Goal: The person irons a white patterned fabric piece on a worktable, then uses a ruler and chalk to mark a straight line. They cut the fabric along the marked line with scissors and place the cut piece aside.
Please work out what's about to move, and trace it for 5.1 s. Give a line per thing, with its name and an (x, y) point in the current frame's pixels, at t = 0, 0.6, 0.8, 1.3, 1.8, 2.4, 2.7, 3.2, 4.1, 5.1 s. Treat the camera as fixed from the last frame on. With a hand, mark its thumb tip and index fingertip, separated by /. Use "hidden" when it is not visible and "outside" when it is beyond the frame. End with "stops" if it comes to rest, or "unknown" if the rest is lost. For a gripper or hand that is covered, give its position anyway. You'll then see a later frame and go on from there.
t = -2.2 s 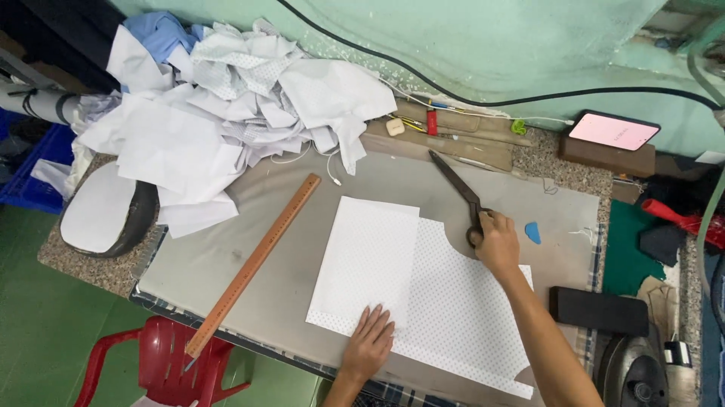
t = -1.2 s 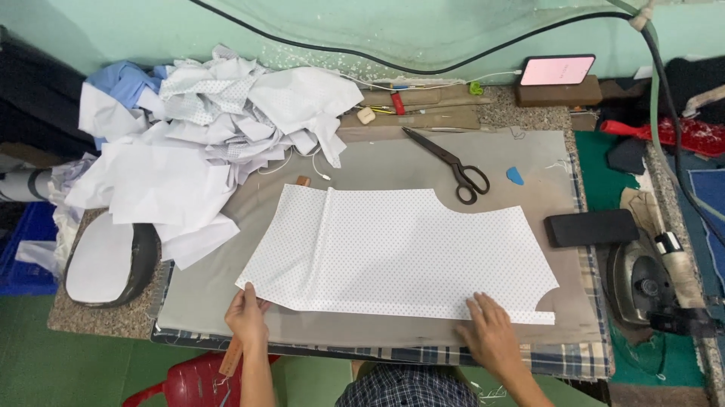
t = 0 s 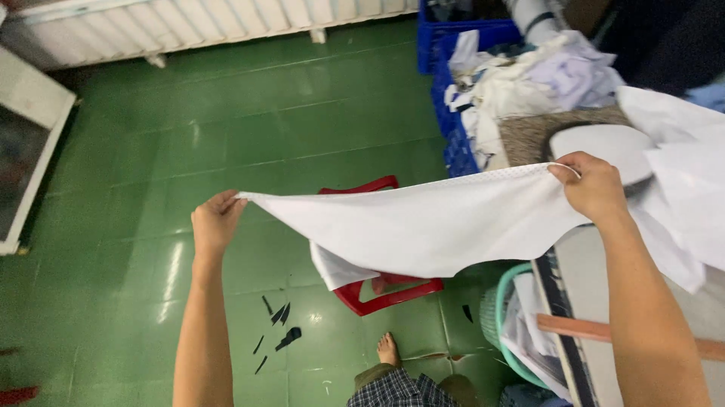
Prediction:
white dotted shirt panel: (413, 226) (316, 237) (312, 261) (305, 245) (332, 237) hidden hidden hidden hidden hidden
wooden ruler: (668, 340) (668, 340) (668, 340) (668, 340) (668, 340) (668, 340) (721, 375) outside outside outside
left hand: (245, 203)/(238, 195) (194, 320)/(194, 320) (181, 320)/(180, 323) (203, 249)/(200, 253) (306, 253)/(298, 236) (519, 363)/(538, 343) (675, 403)/(689, 366) outside outside outside
right hand: (556, 168)/(559, 168) (419, 220)/(417, 219) (405, 212)/(404, 213) (387, 189)/(387, 190) (388, 248)/(394, 241) outside outside outside outside outside

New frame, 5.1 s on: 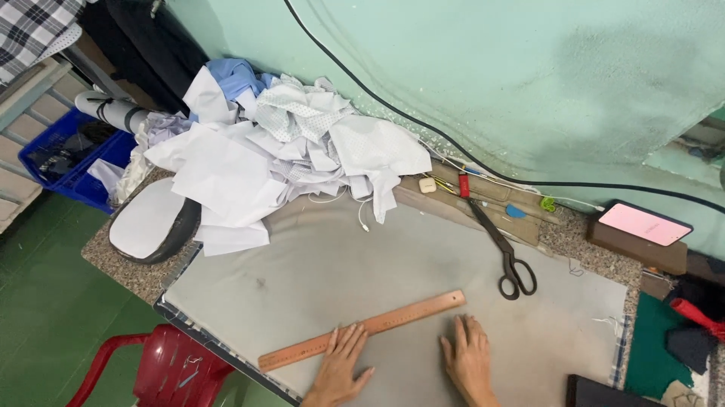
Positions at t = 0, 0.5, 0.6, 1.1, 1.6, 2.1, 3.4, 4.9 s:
wooden ruler: (362, 329) (413, 308) (395, 306) stops
white dotted fabric scrap: (297, 111) (297, 111) (297, 111) (297, 111) (297, 111) (297, 111) (297, 111) (378, 305)
thin white cable: (360, 215) (360, 215) (359, 215) (373, 192) (346, 218) (338, 193) (329, 201) (329, 201)
left hand: (376, 363)/(367, 326) (322, 257)/(320, 237) (304, 251)/(301, 227) (292, 247)/(292, 219) (292, 246)/(292, 218) (290, 246)/(292, 220) (291, 248)/(290, 220) (335, 312)/(331, 287)
right hand: (442, 338)/(456, 318) (371, 270)/(378, 252) (361, 242)/(366, 223) (375, 194)/(376, 191) (394, 175)/(391, 171) (340, 177)/(347, 186) (314, 158)/(323, 150) (410, 368)/(418, 351)

